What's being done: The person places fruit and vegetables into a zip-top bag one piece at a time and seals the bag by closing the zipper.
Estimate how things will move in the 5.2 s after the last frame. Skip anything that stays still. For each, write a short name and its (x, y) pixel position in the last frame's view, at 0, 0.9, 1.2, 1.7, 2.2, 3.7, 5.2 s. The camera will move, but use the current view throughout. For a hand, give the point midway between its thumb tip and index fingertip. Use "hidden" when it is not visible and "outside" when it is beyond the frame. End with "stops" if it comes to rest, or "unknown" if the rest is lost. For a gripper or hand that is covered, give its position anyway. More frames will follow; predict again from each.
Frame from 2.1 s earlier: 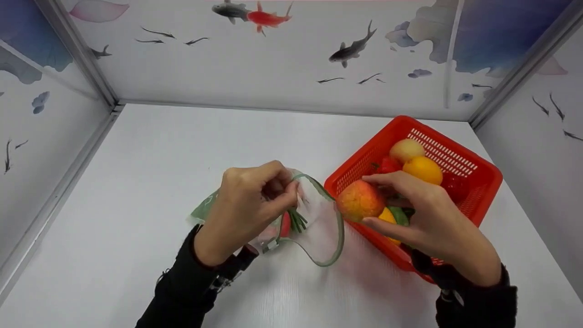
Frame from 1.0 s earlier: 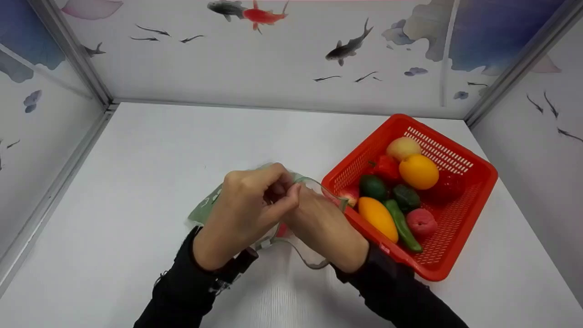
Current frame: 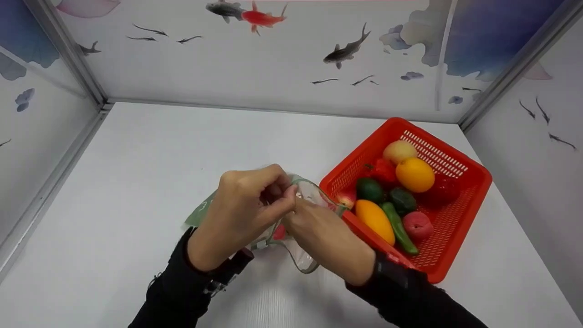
clear zip-top bag with green trim: (275, 224) (281, 221) (282, 222) (281, 222) (280, 222) (275, 223) (265, 203)
round orange: (414, 175) (413, 172) (413, 173) (417, 176) (421, 174) (326, 229) hidden
left hand: (291, 194) (287, 194) (289, 195) (288, 195) (287, 195) (293, 193) (297, 213)

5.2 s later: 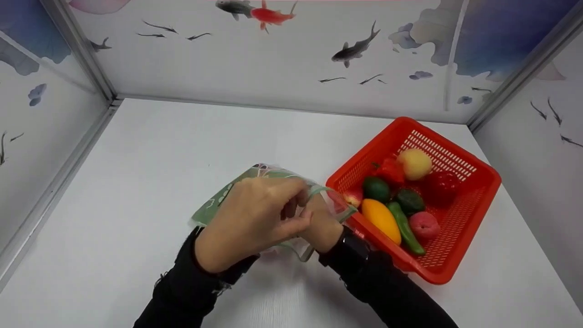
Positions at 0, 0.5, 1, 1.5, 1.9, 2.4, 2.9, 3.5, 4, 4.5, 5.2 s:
clear zip-top bag with green trim: (273, 200) (279, 200) (280, 208) (293, 213) stops
long dark red bell pepper: (442, 186) (442, 186) (442, 186) (442, 186) (442, 186) (442, 186) (440, 181) (450, 174) (447, 177) (440, 185) (355, 215)
left hand: (305, 211) (294, 209) (300, 198) (292, 198) (292, 197) (293, 198) (292, 198) (292, 197) (292, 195) (292, 194) (296, 192)

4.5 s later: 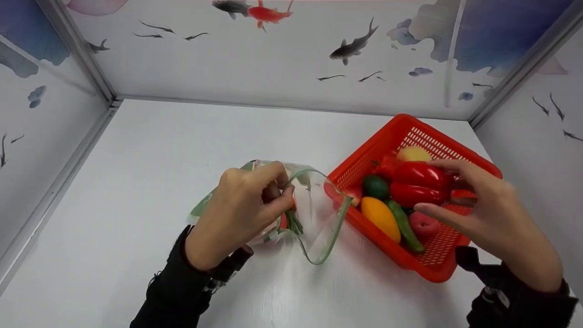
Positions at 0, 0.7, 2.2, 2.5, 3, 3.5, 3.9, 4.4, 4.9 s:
clear zip-top bag with green trim: (290, 213) (287, 212) (271, 207) (277, 210) (280, 210) stops
long dark red bell pepper: (421, 185) (341, 215) hidden hidden hidden hidden hidden hidden hidden
right hand: (426, 188) (349, 220) (291, 213) (304, 223) (397, 144) (410, 153) (410, 158) (415, 149) (407, 157)

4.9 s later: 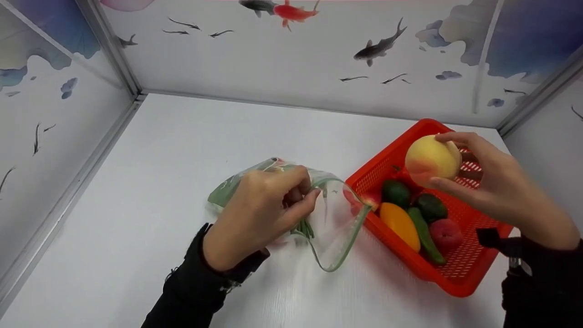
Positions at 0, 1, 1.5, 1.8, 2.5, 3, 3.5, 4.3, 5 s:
clear zip-top bag with green trim: (305, 214) (289, 209) (288, 208) (289, 208) (294, 214) (300, 189) (264, 177) (322, 195) (322, 195)
round orange: hidden hidden hidden hidden (300, 184) (284, 172) (254, 154) hidden hidden
long dark red bell pepper: hidden hidden hidden hidden hidden (264, 201) (230, 203) hidden hidden
pale yellow peach: (433, 161) (328, 224) (320, 221) (316, 219) (306, 214) (294, 182) (252, 167) (316, 197) (314, 195)
left hand: (312, 198) (313, 198) (313, 199) (308, 195) (298, 181) (254, 153) (208, 118) (303, 167) (301, 161)
right hand: (434, 164) (334, 235) (302, 217) (301, 215) (332, 258) (362, 170) (333, 150) (394, 197) (444, 228)

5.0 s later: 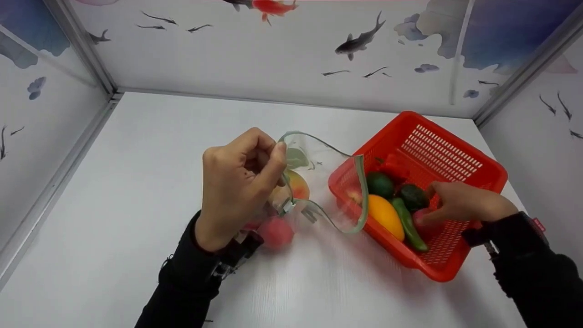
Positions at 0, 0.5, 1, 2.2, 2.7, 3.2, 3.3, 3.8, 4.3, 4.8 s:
clear zip-top bag with green trim: (306, 190) (302, 193) (300, 193) (288, 199) (290, 208) (292, 206) stops
pale yellow peach: (294, 189) (291, 190) (291, 192) hidden hidden (285, 194) (286, 195) stops
pink-red peach: (426, 221) (425, 222) (426, 218) (296, 184) hidden hidden hidden hidden hidden hidden
left hand: (284, 156) (283, 157) (283, 159) (284, 164) (283, 167) (276, 165) (276, 165) (281, 166) stops
right hand: (426, 216) (430, 226) (425, 215) (303, 189) (284, 212) (307, 214) (329, 207) (400, 144) (391, 164) (399, 163)

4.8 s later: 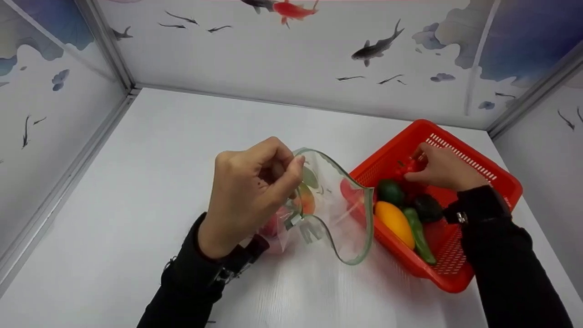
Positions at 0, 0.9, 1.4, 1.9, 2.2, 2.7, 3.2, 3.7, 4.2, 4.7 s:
clear zip-top bag with green trim: (312, 209) (314, 209) (303, 209) (300, 207) (302, 208) (304, 209) (305, 212) stops
squat bright red bell pepper: (413, 168) (400, 184) (326, 190) (316, 189) (311, 198) (309, 211) hidden hidden hidden hidden
right hand: (412, 171) (412, 185) (335, 198) (324, 199) (315, 206) (310, 213) (291, 215) (347, 211) (421, 178) (421, 207)

